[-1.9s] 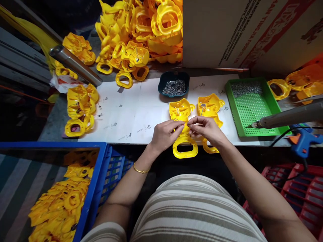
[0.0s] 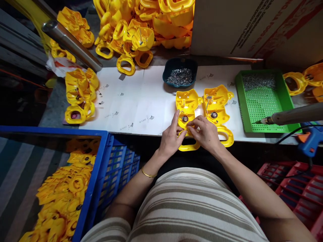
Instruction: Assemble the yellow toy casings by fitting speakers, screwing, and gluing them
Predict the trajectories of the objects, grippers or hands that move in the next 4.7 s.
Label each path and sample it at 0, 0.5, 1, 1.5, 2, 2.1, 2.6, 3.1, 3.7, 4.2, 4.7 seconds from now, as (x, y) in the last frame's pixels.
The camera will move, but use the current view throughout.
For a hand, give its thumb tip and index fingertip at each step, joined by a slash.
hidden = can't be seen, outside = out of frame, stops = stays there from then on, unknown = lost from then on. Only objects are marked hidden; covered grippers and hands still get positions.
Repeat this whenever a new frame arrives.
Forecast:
yellow toy casing: (187, 117) (187, 116) (186, 119) (181, 116) (183, 115) (184, 115) (190, 112) (193, 116) stops
small round speaker with wired circuit board: (185, 119) (185, 119) (184, 118) (179, 115) (181, 113) (182, 113) (187, 110) (192, 115) (194, 117) (193, 116) (191, 116)
left hand: (184, 131)/(178, 110) (183, 130)/(176, 108) (180, 118)/(173, 106) (175, 112)/(177, 111) (181, 114)/(182, 106) (182, 115)/(183, 108) (184, 113)/(188, 109) (194, 106)/(192, 102) (195, 105)/(193, 106) (194, 107)/(196, 103) (196, 107)/(197, 104)
right hand: (189, 126)/(187, 126) (190, 137)/(185, 126) (193, 122)/(188, 116) (187, 110)/(186, 112) (187, 108)/(184, 110) (188, 107)/(185, 110) (196, 102)/(193, 106) (199, 103)/(198, 108) (201, 104)/(201, 109) (204, 101)/(200, 101) (203, 104)/(199, 106)

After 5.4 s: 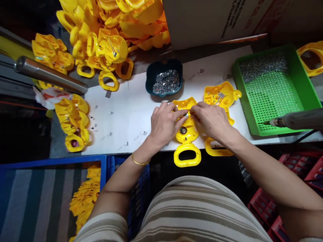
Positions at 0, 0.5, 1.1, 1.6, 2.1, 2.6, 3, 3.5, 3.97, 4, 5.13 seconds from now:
yellow toy casing: (186, 132) (185, 134) (183, 136) (186, 138) (185, 138) (183, 137) (186, 137) (190, 139) (190, 139) (190, 139) (191, 142)
small round speaker with wired circuit board: (184, 130) (183, 131) (181, 134) (183, 137) (187, 138) stops
grey electric screwdriver: (303, 120) (303, 120) (303, 120) (303, 120) (303, 120) outside hidden hidden hidden hidden (262, 99)
left hand: (187, 116)/(186, 112) (188, 119)/(186, 116) (185, 119)/(186, 115) (184, 121)/(184, 118) (182, 121)/(183, 118) (183, 120)/(182, 117) (183, 120)/(184, 117) (188, 122)/(187, 118) (189, 122)/(189, 119) (188, 122)/(189, 119) (190, 124)/(193, 123)

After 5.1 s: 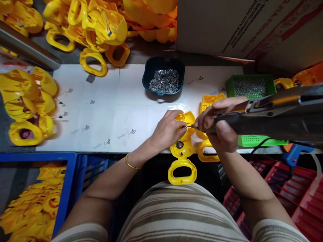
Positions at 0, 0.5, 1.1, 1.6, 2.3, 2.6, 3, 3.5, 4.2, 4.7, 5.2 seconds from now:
yellow toy casing: (183, 146) (182, 146) (170, 138) (173, 136) stops
grey electric screwdriver: (273, 118) hidden hidden outside hidden hidden hidden hidden outside outside hidden
left hand: (183, 128)/(186, 127) (185, 127)/(185, 128) (176, 121)/(180, 118) (216, 113)/(219, 94) (218, 107)/(222, 103) (219, 108)/(224, 106) (218, 113)/(222, 106) (224, 112)/(222, 107) (227, 119)/(225, 114) (226, 121)/(225, 115) (222, 122)/(222, 117)

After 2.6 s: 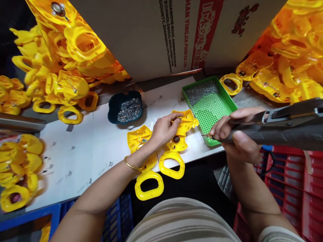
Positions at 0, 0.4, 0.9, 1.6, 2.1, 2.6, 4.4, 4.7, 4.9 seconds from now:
yellow toy casing: (178, 141) (176, 142) (177, 140) (177, 142) (177, 142) (176, 142) (180, 145) (179, 147) (176, 148)
grey electric screwdriver: (278, 127) (290, 128) outside outside (303, 116) (258, 116) (237, 97) (237, 106) (238, 121)
left hand: (178, 120)/(184, 116) (180, 124)/(184, 117) (183, 122)/(182, 118) (187, 128)/(187, 123) (188, 129)/(187, 124) (188, 130)/(187, 125) (190, 129)/(189, 127) (189, 128)/(187, 127) (186, 129)/(187, 125)
right hand: (235, 134)/(237, 117) (254, 134)/(256, 116) (275, 118)/(281, 103) (263, 110)/(260, 109) (264, 116)/(260, 108) (248, 115)/(244, 106) (194, 127)/(192, 112) unknown

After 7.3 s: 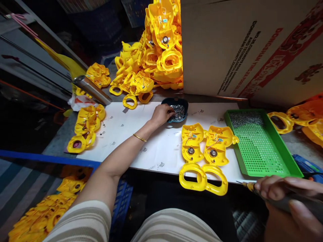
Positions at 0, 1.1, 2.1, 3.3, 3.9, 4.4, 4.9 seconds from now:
grey electric screwdriver: (298, 200) (303, 210) (322, 183) hidden outside (318, 191) (316, 195)
left hand: (174, 113)/(174, 111) (217, 183)/(212, 180) (219, 193)/(227, 181) (220, 191)/(220, 184) (179, 118)/(177, 112) (180, 116)/(174, 112) (179, 115)/(173, 109)
right hand: (294, 207)/(289, 184) (277, 211)/(270, 188) (272, 171)/(271, 158) unknown

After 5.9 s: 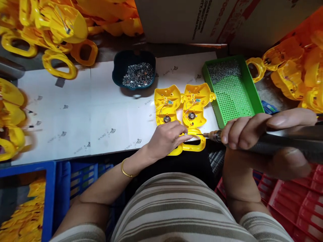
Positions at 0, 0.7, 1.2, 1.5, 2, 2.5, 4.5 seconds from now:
grey electric screwdriver: (285, 142) (278, 147) (278, 146) (277, 146) (272, 145) (283, 108) hidden
left hand: (194, 139)/(185, 136) (196, 141)/(185, 140) (195, 145)/(192, 134) (194, 141)/(194, 140) (194, 142)/(194, 142) (197, 152)/(204, 136) (168, 106)/(170, 101)
right hand: (283, 151)/(276, 128) (259, 161)/(247, 136) (253, 154)/(241, 131) (249, 154)/(237, 132) (259, 159)/(246, 134) (239, 115)/(239, 100) unknown

